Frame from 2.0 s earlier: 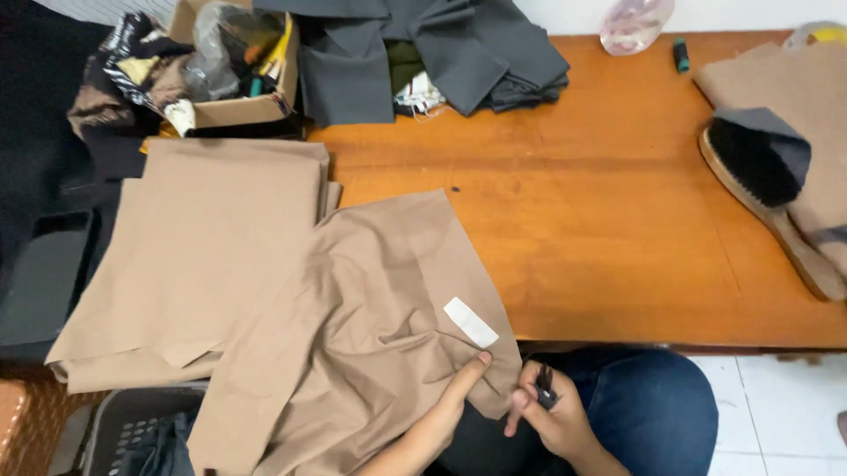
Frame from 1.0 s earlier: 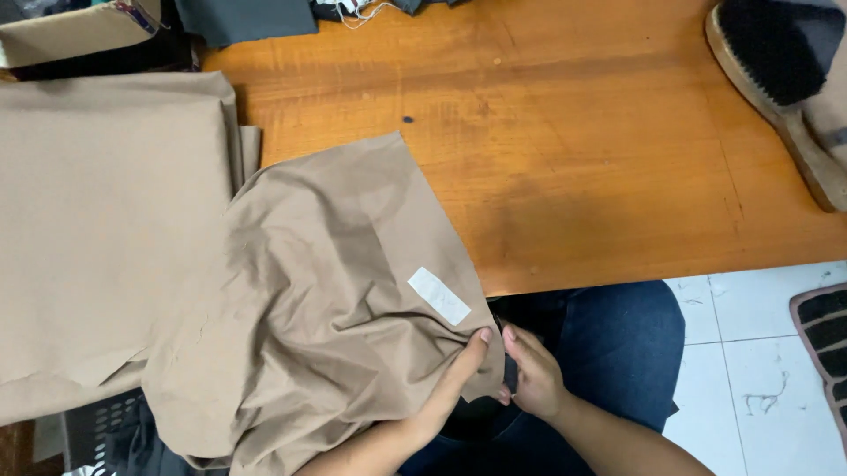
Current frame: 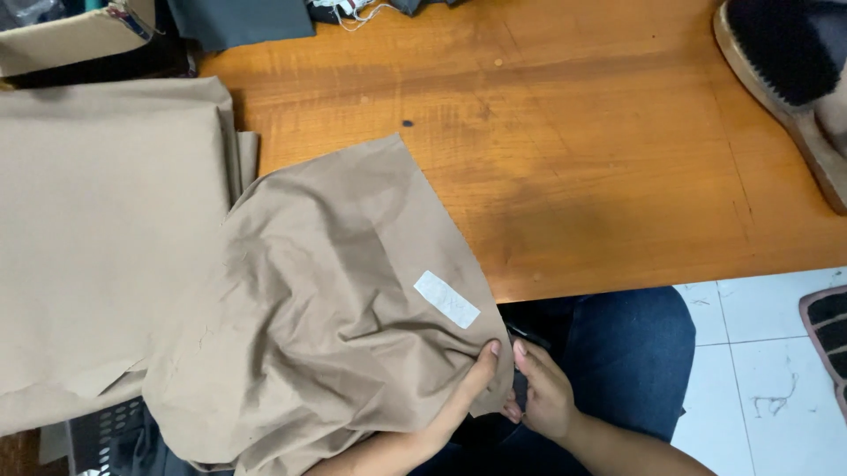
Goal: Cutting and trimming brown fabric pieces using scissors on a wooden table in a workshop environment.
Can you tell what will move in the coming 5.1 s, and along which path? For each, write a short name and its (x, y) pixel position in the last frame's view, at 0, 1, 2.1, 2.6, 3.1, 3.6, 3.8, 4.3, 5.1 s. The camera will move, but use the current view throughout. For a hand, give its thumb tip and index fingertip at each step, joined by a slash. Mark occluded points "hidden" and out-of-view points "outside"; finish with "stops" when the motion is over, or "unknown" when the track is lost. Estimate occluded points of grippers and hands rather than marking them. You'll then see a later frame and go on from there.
small black thread snips: (519, 377) (522, 378) (518, 376) (518, 366) (516, 359) stops
left hand: (508, 352)/(517, 414) (499, 345)/(507, 340) (506, 350)/(519, 401) (502, 352)/(520, 365) (497, 363)/(516, 400) (504, 358)/(522, 399) (504, 357)/(521, 395) (508, 356)/(528, 389) (516, 367)/(536, 390)
right hand: (517, 342)/(498, 385) (517, 344)/(508, 386) (514, 342)/(506, 386) (515, 337)/(499, 376) (516, 330)/(498, 368) stops

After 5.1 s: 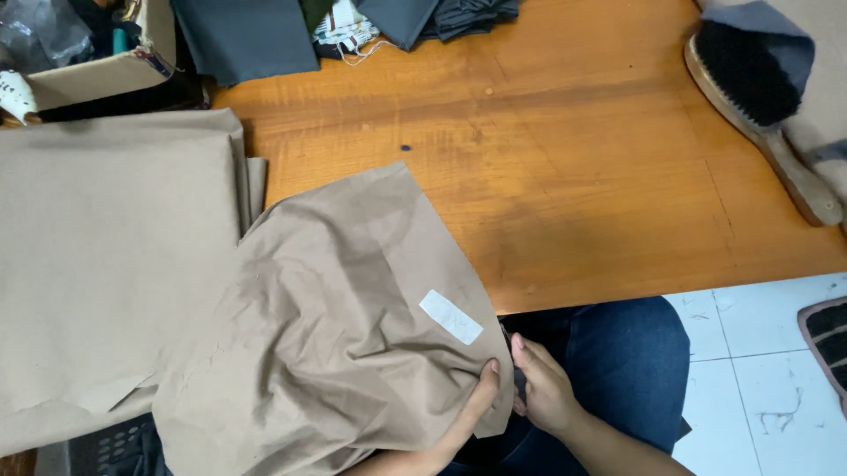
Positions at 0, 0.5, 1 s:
left hand: (513, 373)/(533, 395) (506, 370)/(523, 360) (510, 375)/(521, 356)

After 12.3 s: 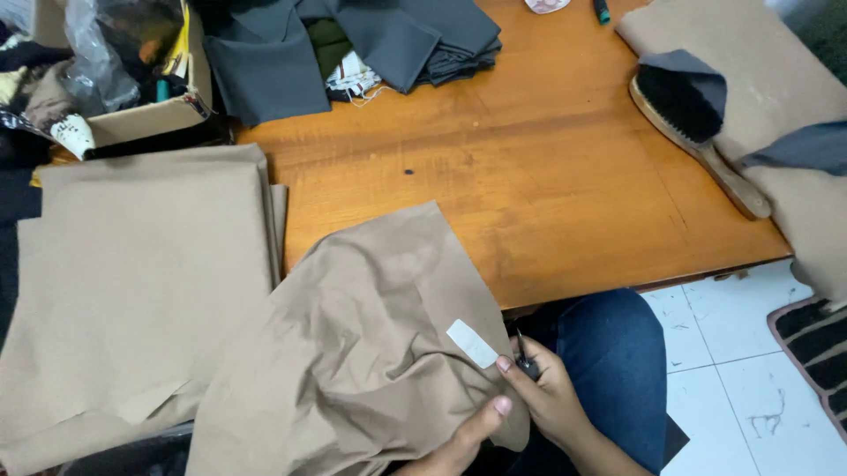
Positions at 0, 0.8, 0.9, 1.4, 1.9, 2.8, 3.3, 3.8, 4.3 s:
brown fabric piece with white label: (368, 354) (333, 370) (324, 380) (319, 373) (326, 358) (340, 347) stops
small black thread snips: (525, 361) (517, 396) (536, 363) (376, 209) (493, 393) (471, 375) stops
left hand: (498, 387)/(499, 339) (444, 360)/(452, 350) (436, 359)/(445, 346) (414, 350)/(425, 328) (441, 349)/(447, 328) (453, 342)/(459, 334) (443, 353)/(445, 328) (445, 354)/(449, 329) (445, 355)/(454, 341)
right hand: (500, 358)/(499, 365) (519, 368)/(497, 389) (500, 347)/(512, 369) (348, 242)/(395, 216) (494, 358)/(476, 384) (468, 343)/(459, 376) stops

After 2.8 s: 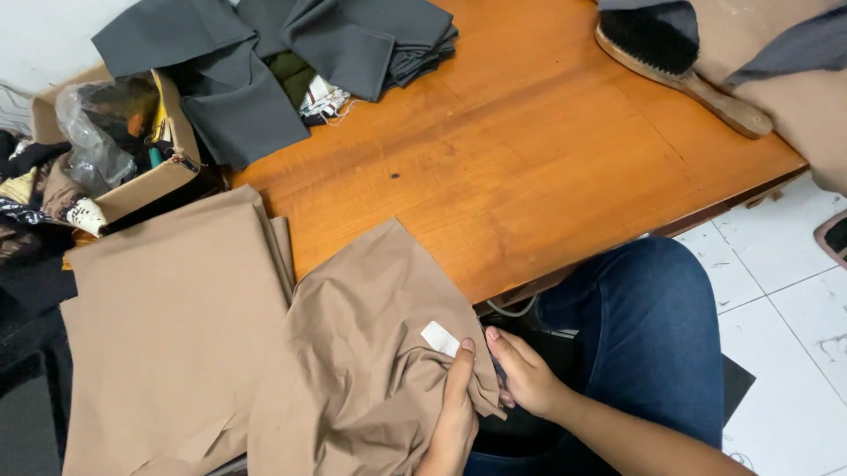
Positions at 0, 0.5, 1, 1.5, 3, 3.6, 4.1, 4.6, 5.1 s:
left hand: (470, 333)/(477, 324) (464, 345)/(463, 320) (468, 345)/(469, 321) (470, 347)/(477, 331) (474, 348)/(490, 345) (476, 350)/(495, 356) (478, 344)/(501, 358) (479, 344)/(504, 364) (477, 343)/(504, 369)
right hand: (488, 331)/(486, 364) (487, 332)/(486, 369) (487, 333)/(487, 369) (492, 332)/(491, 368) (496, 339)/(494, 378) (496, 338)/(491, 379) (495, 338)/(495, 379) (497, 325)/(499, 367) (493, 329)/(498, 374)

